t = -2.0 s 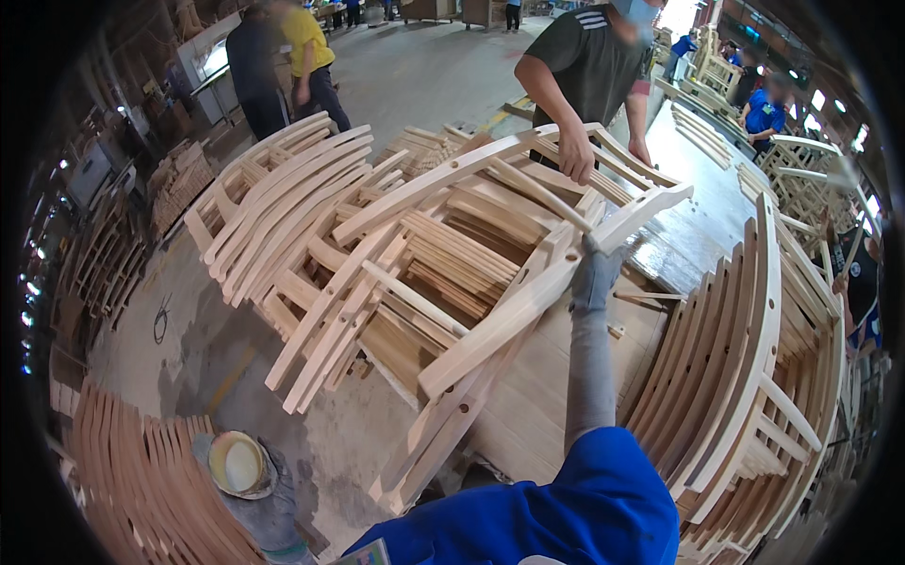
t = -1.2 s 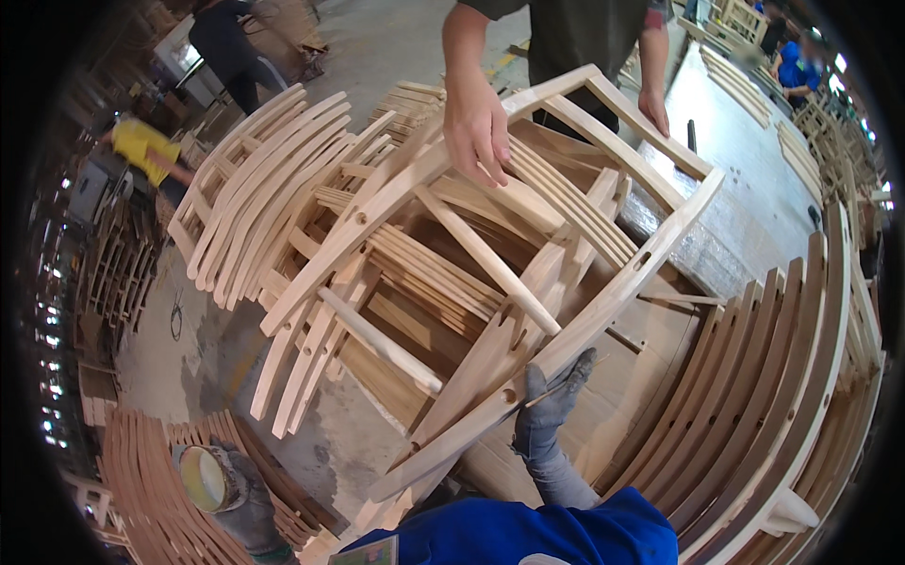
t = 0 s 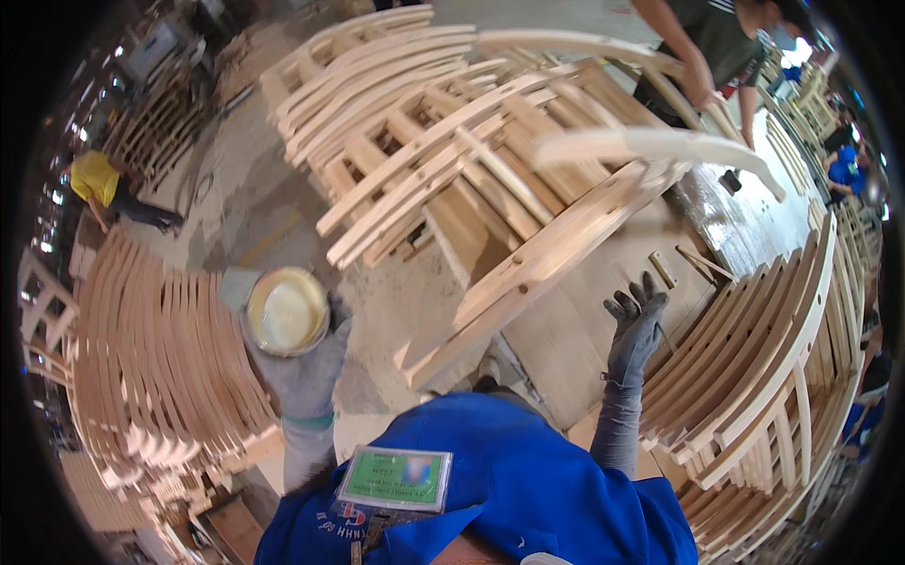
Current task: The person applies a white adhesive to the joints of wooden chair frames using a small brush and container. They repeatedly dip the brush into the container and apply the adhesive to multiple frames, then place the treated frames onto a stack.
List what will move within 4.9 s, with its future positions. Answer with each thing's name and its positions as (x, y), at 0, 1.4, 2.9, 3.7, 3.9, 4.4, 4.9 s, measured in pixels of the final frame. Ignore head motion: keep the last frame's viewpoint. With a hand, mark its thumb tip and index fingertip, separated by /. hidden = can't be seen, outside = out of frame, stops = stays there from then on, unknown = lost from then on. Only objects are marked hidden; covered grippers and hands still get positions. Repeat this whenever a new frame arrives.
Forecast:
glue cup with flat metal blade: (287, 311) (369, 319) (330, 339) (317, 346) (314, 346) (298, 344) (289, 338)
thin glue brush: (659, 328) (463, 357) (553, 242) (560, 234) (550, 235) (485, 290) (342, 421)
left hand: (256, 324)/(287, 281) (391, 347)/(333, 296) (296, 343)/(312, 318) (277, 350)/(294, 324) (278, 349)/(289, 323) (301, 362)/(276, 319) (316, 358)/(252, 340)
right hand: (658, 292)/(648, 276) (465, 365)/(480, 349) (527, 239)/(539, 250) (534, 229)/(541, 245) (532, 228)/(541, 243) (462, 295)/(470, 285) (351, 443)/(335, 429)

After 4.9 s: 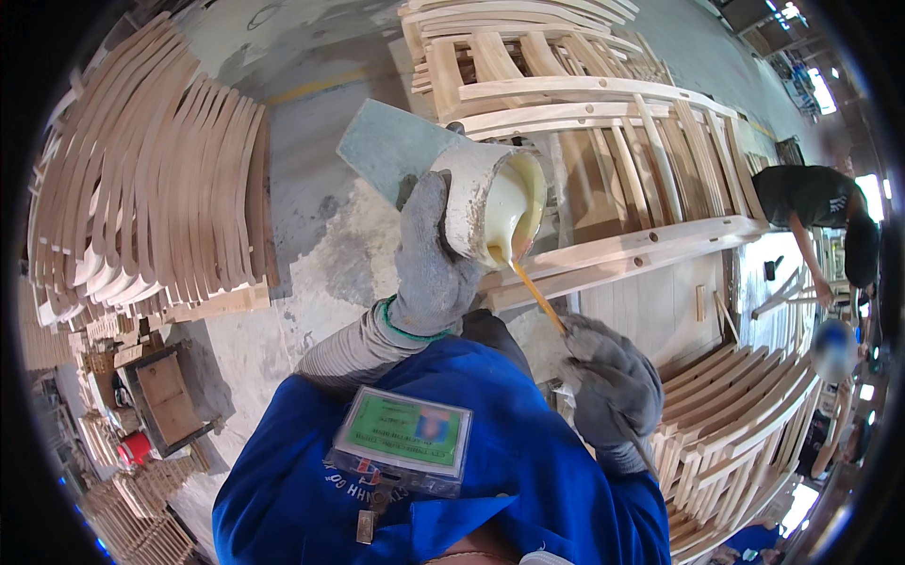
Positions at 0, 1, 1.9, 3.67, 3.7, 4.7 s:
glue cup with flat metal blade: (493, 202) (507, 160) (508, 154) (646, 115) (644, 113) (570, 119)
thin glue brush: (573, 343) (630, 64) (612, 58) (712, 194) (713, 192) (709, 98)
left hand: (500, 241)/(433, 176) (520, 176)/(477, 126) (472, 140)/(475, 127) (654, 136)/(610, 76) (656, 139)/(607, 75) (550, 91)/(563, 93)
right hand: (565, 372)/(570, 353) (623, 55)/(627, 63) (601, 58)/(607, 62) (703, 203)/(720, 194) (705, 201)/(723, 191) (710, 91)/(706, 91)

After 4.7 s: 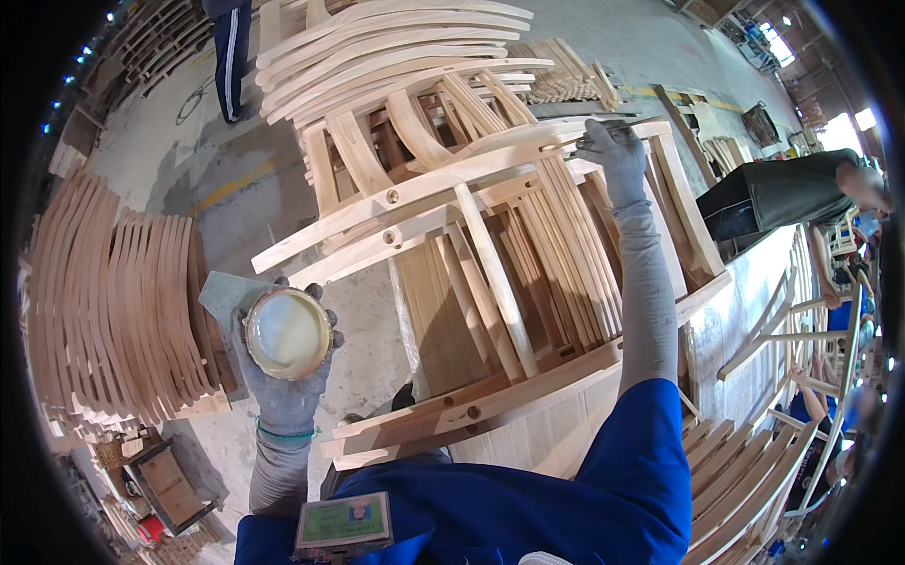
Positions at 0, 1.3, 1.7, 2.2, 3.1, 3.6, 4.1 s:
glue cup with flat metal blade: (287, 333) (296, 321) (352, 377) (314, 476) (367, 390) (324, 374) (319, 370)
thin glue brush: (594, 134) (635, 151) (457, 483) outside (684, 375) (675, 301) (670, 305)
left hand: (240, 326)/(284, 289) (232, 321)/(280, 283) (285, 362)/(311, 307) (318, 508)/(269, 405) (380, 418)/(315, 349) (346, 396)/(296, 338) (338, 386)/(302, 344)
right hand: (592, 123)/(589, 123) (616, 147)/(617, 135) (435, 486)/(449, 461) outside (693, 370)/(689, 365) (657, 299)/(659, 309) (652, 308)/(654, 310)

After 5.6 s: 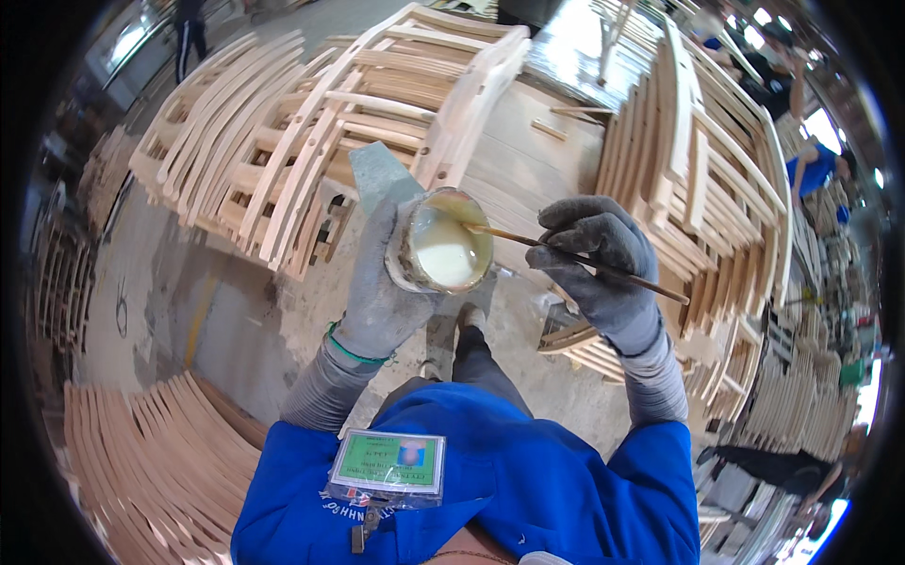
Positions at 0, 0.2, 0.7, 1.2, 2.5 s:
glue cup with flat metal blade: (441, 242) (471, 266) (656, 302) (698, 274) (689, 166)
thin glue brush: (577, 260) (643, 321) (694, 406) (759, 389) (783, 318)
left hand: (381, 218)/(428, 196) (415, 229)/(481, 224) (634, 272)/(666, 269) (686, 248)/(710, 246) (687, 147)/(696, 150)
right hand: (537, 263)/(560, 247) (619, 325)/(635, 323) (685, 407)/(704, 407) (755, 387)/(762, 389) (790, 298)/(797, 299)

